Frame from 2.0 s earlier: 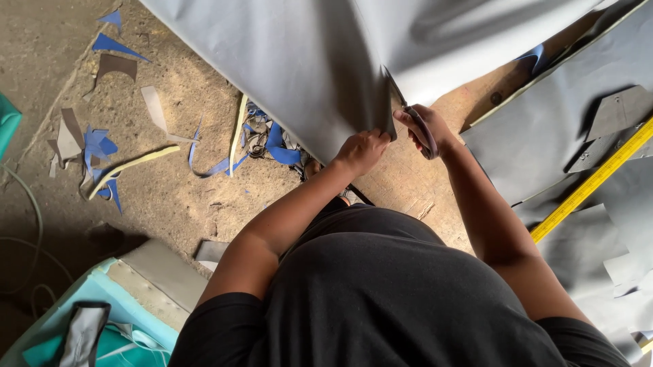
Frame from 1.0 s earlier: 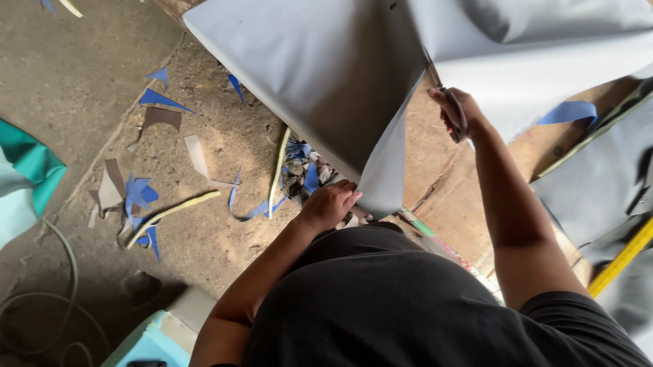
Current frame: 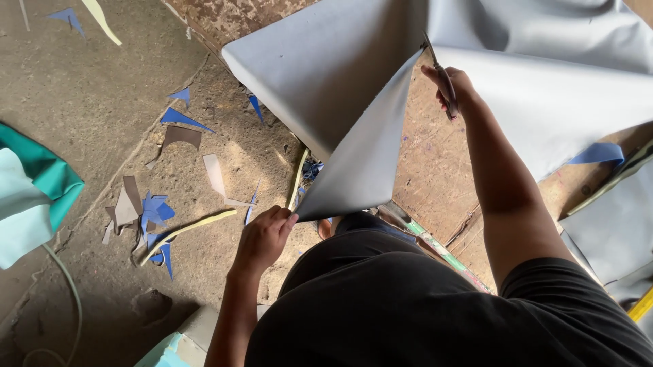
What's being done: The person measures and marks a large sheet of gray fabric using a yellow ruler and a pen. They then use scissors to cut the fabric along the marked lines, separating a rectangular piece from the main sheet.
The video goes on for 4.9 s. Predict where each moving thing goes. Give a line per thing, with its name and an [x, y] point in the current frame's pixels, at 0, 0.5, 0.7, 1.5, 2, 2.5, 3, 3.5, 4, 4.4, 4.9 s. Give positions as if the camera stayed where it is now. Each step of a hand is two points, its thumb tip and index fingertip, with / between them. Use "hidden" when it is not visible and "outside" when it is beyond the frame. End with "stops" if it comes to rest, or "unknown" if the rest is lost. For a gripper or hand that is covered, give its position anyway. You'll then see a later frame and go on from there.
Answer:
large scissors with maroon handles: [441, 76] [424, 45] [418, 36] [424, 14] outside outside [289, 108] [335, 194] [625, 182] [522, 195] [454, 203]
rectangular gray and black fabric piece: [332, 112] [327, 99] [323, 97] [319, 96] [316, 88] [315, 85] [264, 131] [274, 191] [394, 134] [436, 22] [391, 43]
left hand: [294, 217]/[290, 222] [260, 222]/[257, 227] [253, 226]/[251, 229] [313, 250]/[312, 262] [287, 262]/[298, 243] [268, 257]/[284, 249] [208, 216]/[211, 208] [269, 180]/[279, 145] outside outside [265, 75]/[249, 91]
right hand: [424, 67]/[436, 85] [403, 30]/[415, 53] [396, 17]/[408, 44] outside/[413, 27] outside/[401, 8] outside [293, 104]/[293, 89] [301, 217]/[313, 175] [477, 127]/[499, 112] [564, 70]/[581, 73] [447, 190]/[448, 193]

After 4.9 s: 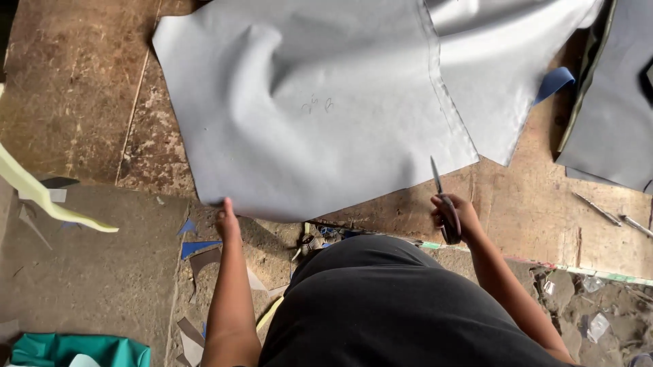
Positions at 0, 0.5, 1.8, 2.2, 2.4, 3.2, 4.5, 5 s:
large scissors with maroon handles: [444, 204] [403, 230] [427, 248] [431, 247] [430, 250] [423, 244] [423, 201] [424, 191]
rectangular gray and black fabric piece: [311, 107] [311, 109] [276, 112] [284, 122] [281, 122] [286, 133] [283, 140] [289, 144]
left hand: [229, 195]/[225, 212] [226, 213]/[225, 217] [407, 212]/[409, 205] [409, 212]/[406, 217] [411, 216]/[407, 218] [405, 248]/[405, 247] [397, 255]/[397, 254] [395, 256]/[395, 253]
right hand: [429, 197]/[434, 196] [393, 220]/[399, 223] [417, 234]/[418, 244] [420, 233]/[419, 247] [420, 234]/[417, 247] [411, 222]/[413, 232] [407, 183]/[414, 200] [406, 171]/[415, 188]

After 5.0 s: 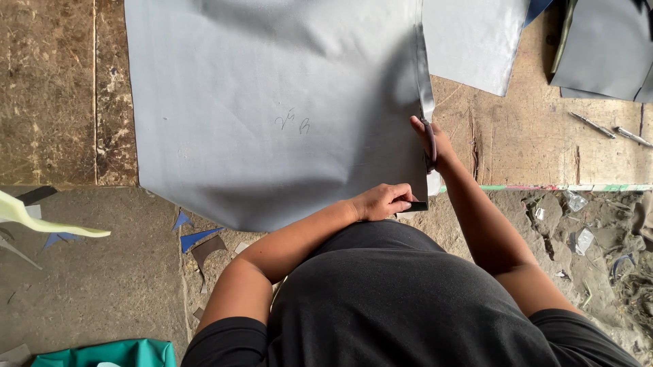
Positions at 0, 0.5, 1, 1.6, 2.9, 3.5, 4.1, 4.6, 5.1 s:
large scissors with maroon handles: [428, 135] [425, 130] [426, 135] [426, 145] [434, 125] [438, 113] [441, 95] [451, 75] [477, 81]
rectangular gray and black fabric piece: [281, 107] [276, 91] [276, 91] [283, 106] [294, 121] [301, 125] [295, 126] [288, 123] [287, 123]
left hand: [410, 204]/[409, 202] [400, 211]/[417, 164] [387, 185]/[401, 157] [415, 193]/[408, 163] [396, 218]/[405, 197] [379, 223]/[393, 203] [366, 217]/[377, 199] [359, 217]/[371, 198] [400, 66]/[408, 70]
right hand: [407, 117]/[417, 134] [411, 111]/[415, 129] [414, 114]/[417, 128] [410, 120]/[412, 138] [424, 104]/[425, 123] [428, 88]/[430, 111] [434, 67]/[434, 93] [440, 54]/[444, 77] [423, 106]/[416, 85]

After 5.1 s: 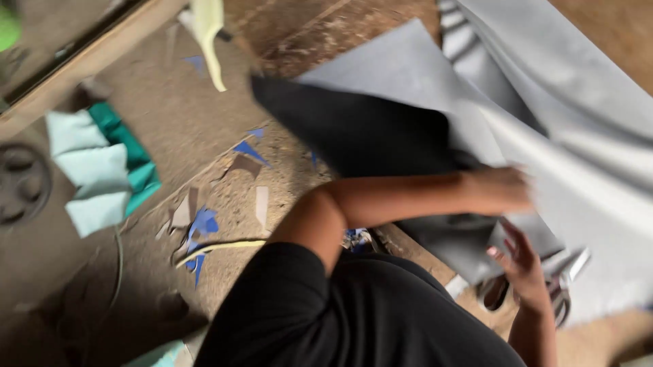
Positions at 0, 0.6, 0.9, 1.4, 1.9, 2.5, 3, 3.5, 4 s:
rectangular gray and black fabric piece: [398, 148] [434, 161] [430, 163] [404, 107] [362, 131] [373, 138] [370, 135] [362, 137] [360, 136]
left hand: [510, 202]/[511, 210] [358, 116]/[361, 97] [320, 83]/[306, 69] outside [290, 47]/[289, 45] [316, 44]/[310, 37] [302, 43]/[298, 44] [303, 46]/[298, 36] [271, 81]/[273, 94]
right hand: [491, 247]/[504, 231] [473, 271]/[485, 284] [463, 288]/[460, 289] [454, 237]/[453, 247] [448, 203]/[448, 220] [460, 216]/[461, 227] [459, 214]/[458, 222] [458, 219]/[464, 227] [461, 223]/[470, 223]

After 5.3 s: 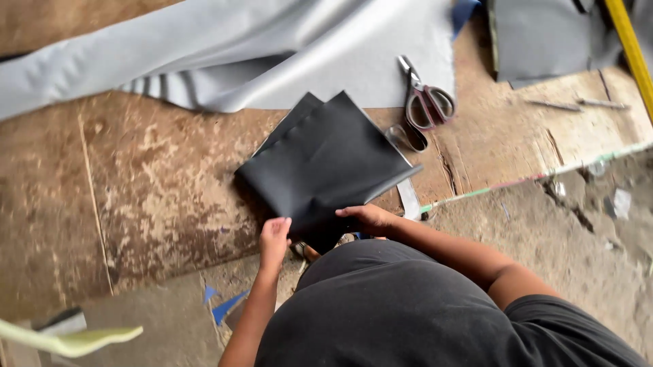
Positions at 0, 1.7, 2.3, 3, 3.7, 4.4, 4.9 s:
large scissors with maroon handles: [422, 95] [422, 95] [422, 95] [385, 92] [444, 85] stops
large rolled gray fabric sheet: [286, 56] [315, 26] outside [296, 34] [244, 68] [156, 50] [64, 35]
slim dark pen: [554, 105] [554, 105] [540, 104] [390, 75] [339, 76] [265, 79] [294, 37]
left hand: [292, 216]/[283, 218] [226, 96]/[226, 103] [160, 26]/[173, 36] [260, 125]/[264, 134] [162, 142]/[161, 144] [71, 96]/[76, 99] outside

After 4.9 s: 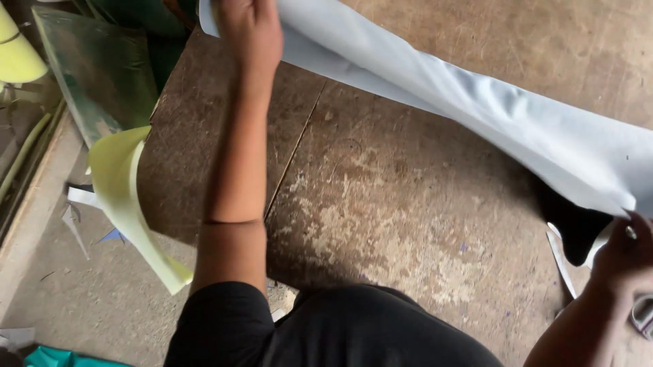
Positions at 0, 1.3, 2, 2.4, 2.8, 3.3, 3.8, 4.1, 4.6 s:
large rolled gray fabric sheet: [459, 97] [413, 211] [407, 204] [405, 213] [403, 209] [386, 177] [406, 111] [406, 109] [438, 141]
slim dark pen: [630, 231] [436, 259] [433, 253] stops
left hand: outside [299, 157]/[300, 143] [341, 170]/[352, 139] [320, 173]/[334, 158] [326, 168]/[348, 136] [353, 101]/[368, 69] [382, 37]/[396, 2] [381, 27]/outside [251, 141]/[232, 131]
right hand: [624, 216]/[623, 211] [444, 271]/[448, 259] [466, 238]/[471, 230] [527, 251]/[547, 211] [544, 220]/[557, 192] [546, 159]/[568, 130] unknown

